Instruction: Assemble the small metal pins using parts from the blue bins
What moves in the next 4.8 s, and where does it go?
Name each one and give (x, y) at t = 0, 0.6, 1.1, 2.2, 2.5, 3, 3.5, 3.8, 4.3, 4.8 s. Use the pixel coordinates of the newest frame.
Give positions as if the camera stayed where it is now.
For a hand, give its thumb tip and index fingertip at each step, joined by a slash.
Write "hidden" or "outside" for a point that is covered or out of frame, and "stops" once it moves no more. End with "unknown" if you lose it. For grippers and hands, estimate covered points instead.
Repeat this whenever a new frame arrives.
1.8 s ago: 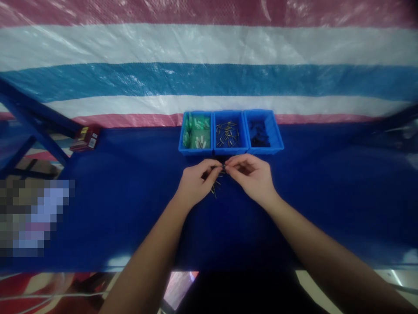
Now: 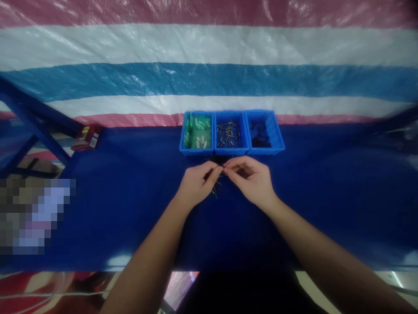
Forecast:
left hand: (220, 170)/(220, 172) (221, 171)/(222, 167) (220, 169)/(220, 172) (219, 169)/(221, 168) (220, 170)/(220, 172) (220, 169)/(219, 164) (215, 166)/(216, 164) (211, 163)/(212, 161) (212, 162)/(213, 160) (217, 167)/(218, 164)
right hand: (225, 170)/(228, 168) (226, 167)/(229, 166) (224, 170)/(222, 166) (225, 168)/(226, 167) (226, 165)/(227, 178) (228, 160)/(231, 174) (234, 158)/(232, 155) (226, 173)/(219, 166) (222, 173)/(210, 168) (227, 168)/(223, 161)

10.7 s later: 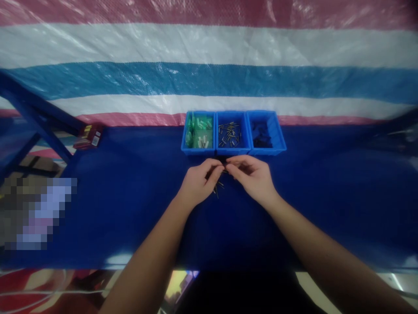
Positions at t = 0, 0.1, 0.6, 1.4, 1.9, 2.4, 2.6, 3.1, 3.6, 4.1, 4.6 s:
small dark metal pin: (225, 166) (225, 166) (227, 164) (254, 154) (234, 159) (229, 162) (228, 162) stops
right hand: (227, 167)/(227, 162) (226, 167)/(228, 164) (227, 168)/(228, 175) (258, 142)/(251, 150) (238, 162)/(236, 158) (235, 165)/(235, 157) (231, 165)/(233, 159) (231, 163)/(232, 160) (230, 164)/(231, 162) stops

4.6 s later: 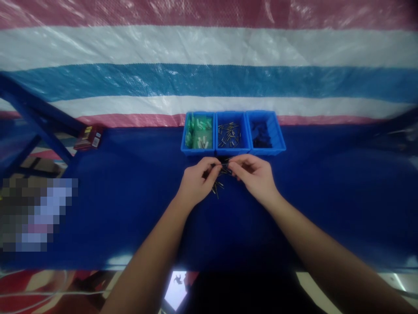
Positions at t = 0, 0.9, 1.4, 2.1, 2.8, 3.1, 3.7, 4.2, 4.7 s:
right hand: (228, 164)/(230, 163) (227, 165)/(229, 163) (227, 166)/(229, 163) (226, 167)/(227, 164) (225, 170)/(225, 165) (227, 168)/(226, 164) (228, 168)/(226, 167) (226, 166)/(228, 165) (237, 157)/(235, 142)

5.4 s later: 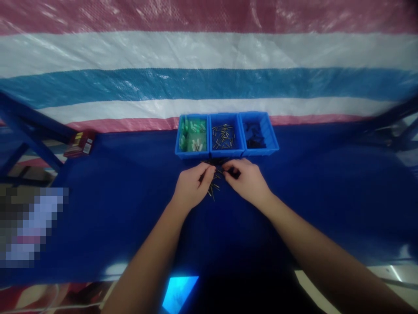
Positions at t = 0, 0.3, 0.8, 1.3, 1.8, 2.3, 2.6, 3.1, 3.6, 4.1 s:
left hand: (212, 169)/(214, 173) (214, 170)/(214, 171) (214, 170)/(215, 165) (214, 170)/(214, 171) (211, 169)/(212, 169) (213, 170)/(213, 168) (212, 170)/(212, 172) (213, 170)/(212, 173) (214, 170)/(213, 161) (213, 168)/(213, 160)

